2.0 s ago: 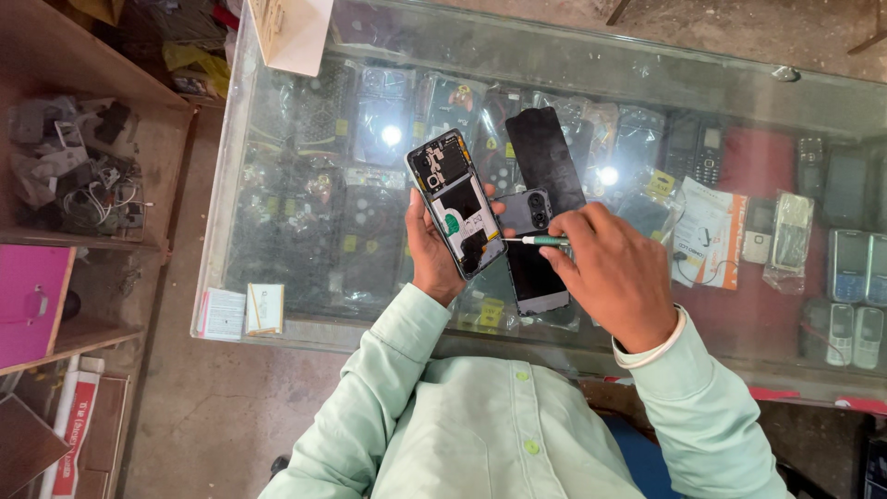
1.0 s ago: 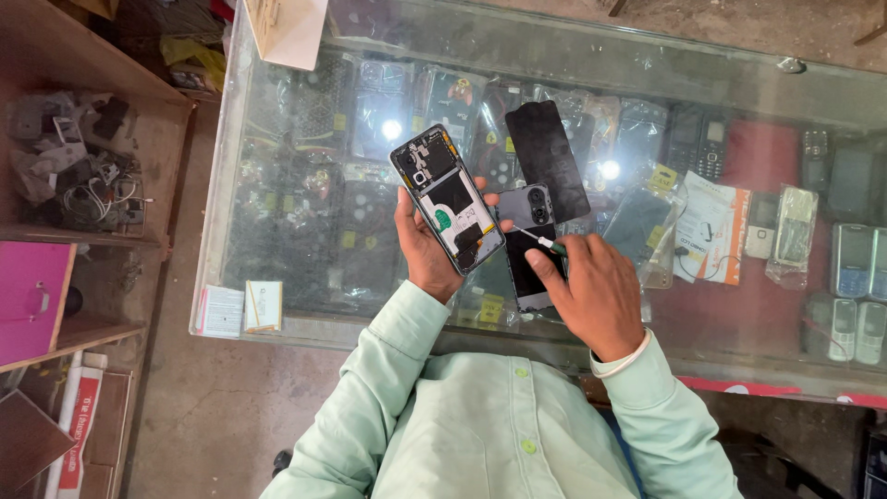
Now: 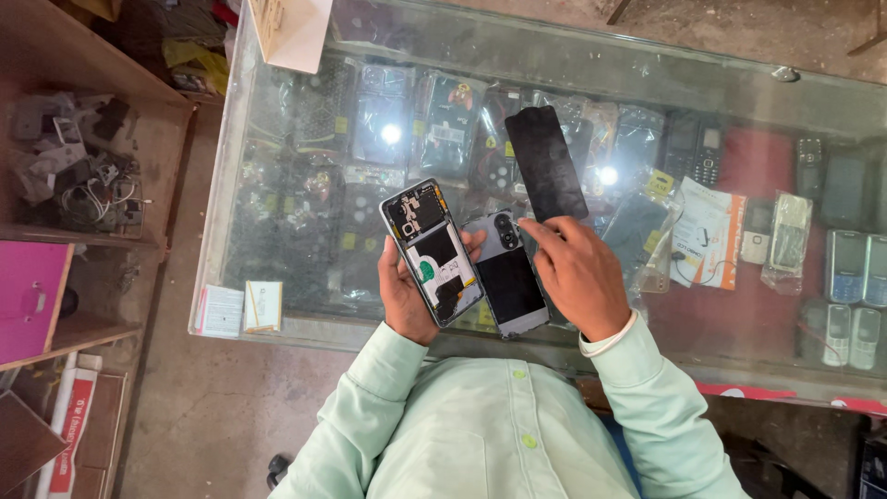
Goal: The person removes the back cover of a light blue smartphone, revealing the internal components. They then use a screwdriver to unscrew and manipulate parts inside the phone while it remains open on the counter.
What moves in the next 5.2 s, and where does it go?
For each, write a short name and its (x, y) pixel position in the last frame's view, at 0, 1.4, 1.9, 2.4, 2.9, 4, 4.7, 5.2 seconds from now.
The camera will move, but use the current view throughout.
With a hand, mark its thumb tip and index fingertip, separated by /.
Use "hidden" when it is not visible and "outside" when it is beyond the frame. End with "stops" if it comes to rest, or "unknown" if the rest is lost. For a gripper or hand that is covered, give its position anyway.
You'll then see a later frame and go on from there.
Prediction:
opened smartphone with exposed internals: (432, 252) (433, 249) (423, 225) (422, 223) (424, 222) (454, 187) (462, 179) (458, 180)
green and white precision screwdriver: (559, 237) hidden (558, 257) (527, 282) (519, 288) (529, 250) (549, 246) (538, 242)
left hand: (388, 236)/(453, 227) (386, 235)/(453, 220) (372, 223)/(431, 189) (379, 224)/(437, 193) (383, 225)/(438, 194) (427, 196)/(468, 165) (434, 186)/(479, 163) (429, 187)/(475, 166)
right hand: (540, 252)/(525, 222) (535, 242)/(524, 218) (551, 256)/(536, 246) (514, 286)/(518, 270) (507, 294)/(506, 277) (527, 248)/(558, 257) (525, 258)/(549, 237) (528, 248)/(545, 247)

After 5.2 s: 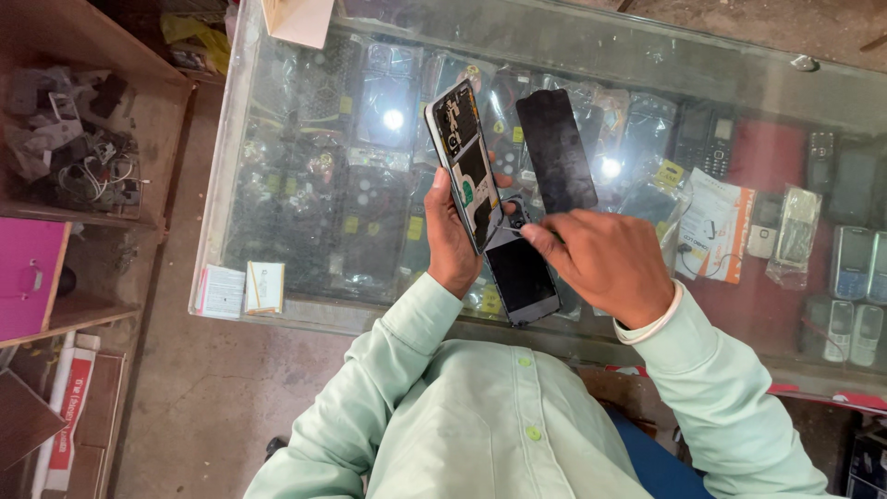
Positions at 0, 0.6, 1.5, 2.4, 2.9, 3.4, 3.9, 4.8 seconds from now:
opened smartphone with exposed internals: (464, 165) (461, 169) (490, 202) (485, 192) (485, 184) (483, 182) (480, 182) (462, 197)
green and white precision screwdriver: (545, 231) (551, 236) (570, 241) (551, 275) (552, 265) (553, 262) (552, 259) (574, 242)
left hand: (435, 172)/(482, 151) (430, 174)/(476, 151) (456, 192)/(511, 189) (452, 187)/(505, 177) (454, 181)/(501, 167) (452, 177)/(498, 164) (449, 177)/(496, 164) (432, 190)/(482, 179)
right hand: (534, 237)/(552, 236) (535, 246)/(540, 229) (564, 247)/(563, 234) (536, 287)/(540, 260) (535, 276)/(559, 256) (537, 276)/(557, 249) (532, 275)/(554, 246) (565, 247)/(568, 233)

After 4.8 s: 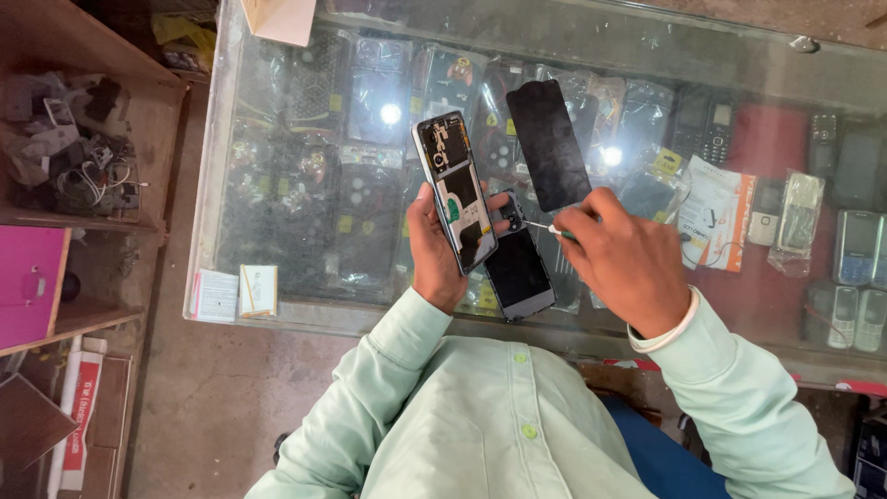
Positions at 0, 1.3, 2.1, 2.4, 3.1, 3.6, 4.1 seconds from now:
opened smartphone with exposed internals: (456, 193) (481, 191) (480, 185) (480, 184) (476, 183) (471, 184) (461, 206)
green and white precision screwdriver: (570, 236) (537, 266) (535, 262) (530, 259) (533, 258) (527, 256) (560, 231)
left hand: (425, 186)/(476, 174) (446, 183)/(502, 179) (449, 182)/(497, 173) (450, 180)/(496, 167) (445, 181)/(493, 170) (438, 181)/(486, 168) (428, 199)/(480, 186)
right hand: (561, 241)/(564, 226) (529, 278)/(529, 259) (522, 280)/(559, 269) (523, 266)/(560, 261) (510, 280)/(543, 254) (519, 268)/(525, 251) (548, 237)/(553, 222)

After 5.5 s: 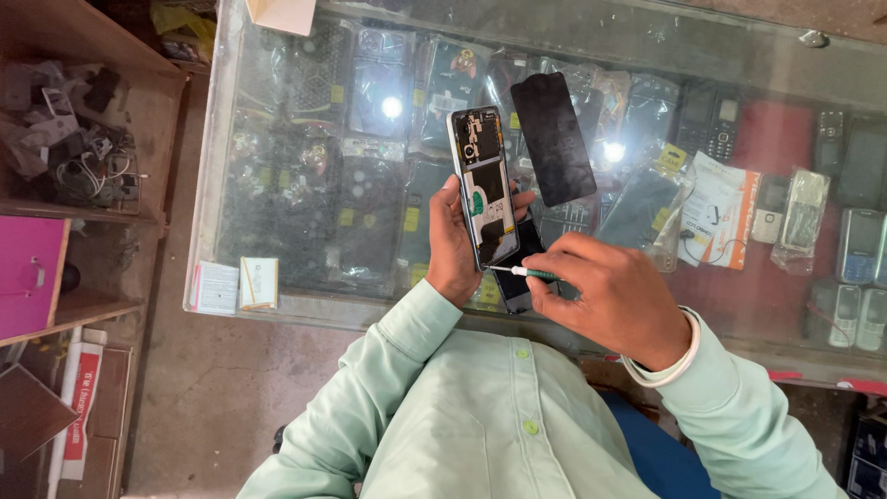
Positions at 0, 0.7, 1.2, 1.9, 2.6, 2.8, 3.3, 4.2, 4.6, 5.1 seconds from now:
opened smartphone with exposed internals: (484, 187) (481, 184) (478, 181) (476, 168) (467, 168) (476, 171) (476, 175) (480, 185) (493, 197) (496, 198)
green and white precision screwdriver: (542, 274) (534, 274) (526, 263) (561, 260) (610, 249) (587, 241) (549, 259) (523, 279) (513, 289) (519, 285)
left hand: (448, 179)/(501, 172) (448, 180)/(501, 172) (435, 174)/(500, 159) (421, 163)/(508, 140) (412, 162)/(493, 138) (424, 165)/(498, 141) (426, 171)/(502, 148) (436, 182)/(506, 167) (457, 194)/(520, 189) (456, 193)/(518, 187)
right hand: (533, 287)/(532, 267) (520, 277)/(551, 275) (523, 277)/(539, 263) (538, 281)/(626, 242) (585, 257)/(595, 242) (532, 243)/(567, 235) (496, 263)/(534, 249) (493, 269)/(514, 263) (511, 278)/(511, 266) (507, 283)/(515, 266)

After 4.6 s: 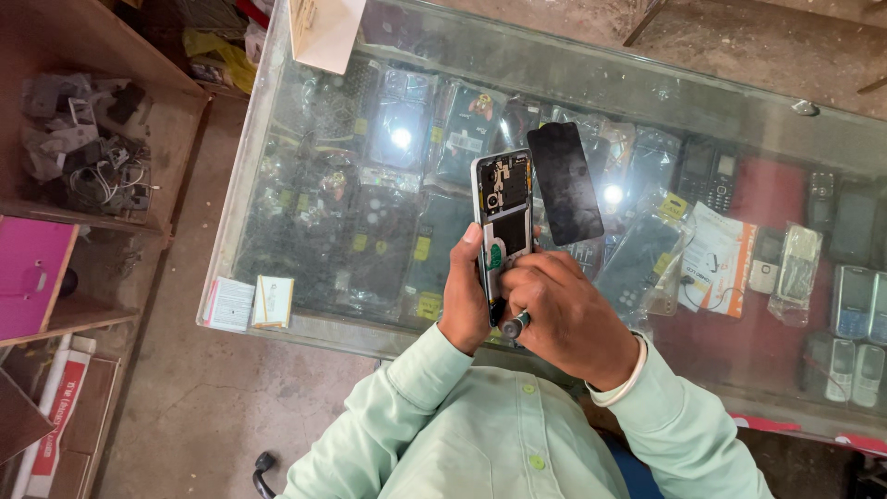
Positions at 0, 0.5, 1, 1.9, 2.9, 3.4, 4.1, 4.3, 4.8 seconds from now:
opened smartphone with exposed internals: (503, 231) (505, 233) (501, 236) (493, 239) (501, 247) (511, 270) (511, 272) (512, 273) (485, 264)
green and white precision screwdriver: (520, 322) (526, 318) (540, 334) (543, 340) (575, 373) (675, 284) (586, 268) (587, 269) (561, 251)
left hand: (469, 226)/(529, 226) (468, 225)/(527, 224) (504, 258)/(519, 221) (495, 265)/(513, 224) (505, 283)/(527, 233) (474, 256)/(546, 253) (470, 261)/(536, 263) (471, 260)/(533, 264) (462, 256)/(491, 229)
right hand: (517, 311)/(519, 299) (513, 315)/(523, 299) (519, 306)/(545, 310) (513, 322)/(543, 318) (519, 306)/(566, 339) (679, 288)/(652, 278) (572, 269)/(585, 255) (574, 272)/(613, 250) (555, 263)/(580, 236)

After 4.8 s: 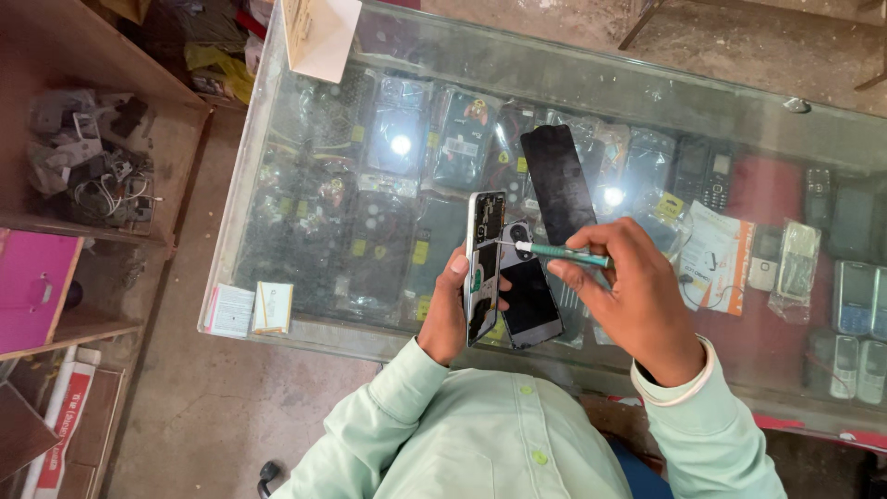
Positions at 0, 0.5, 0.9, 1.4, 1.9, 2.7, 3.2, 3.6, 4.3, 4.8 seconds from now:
opened smartphone with exposed internals: (484, 266) (486, 278) (483, 279) (483, 277) (484, 279) (487, 282) (474, 277) stops
green and white precision screwdriver: (557, 251) (554, 264) (551, 265) (551, 262) (551, 263) (545, 244) (554, 235) (561, 234) (529, 265) (532, 266)
left hand: (460, 259)/(489, 231) (465, 264)/(488, 243) (460, 264)/(490, 246) (467, 264)/(488, 245) (462, 261)/(500, 262) (466, 282)/(498, 253) (453, 277)/(486, 255) (447, 275)/(482, 253) (451, 276)/(487, 252) (456, 285)/(470, 244)
right hand: (551, 264)/(576, 236) (549, 276)/(570, 251) (540, 271)/(553, 252) (540, 272)/(554, 251) (535, 275)/(548, 260) (498, 265)/(539, 259) (513, 255)/(548, 242) (533, 247)/(560, 247) (518, 268)/(524, 258) (518, 278)/(539, 259)

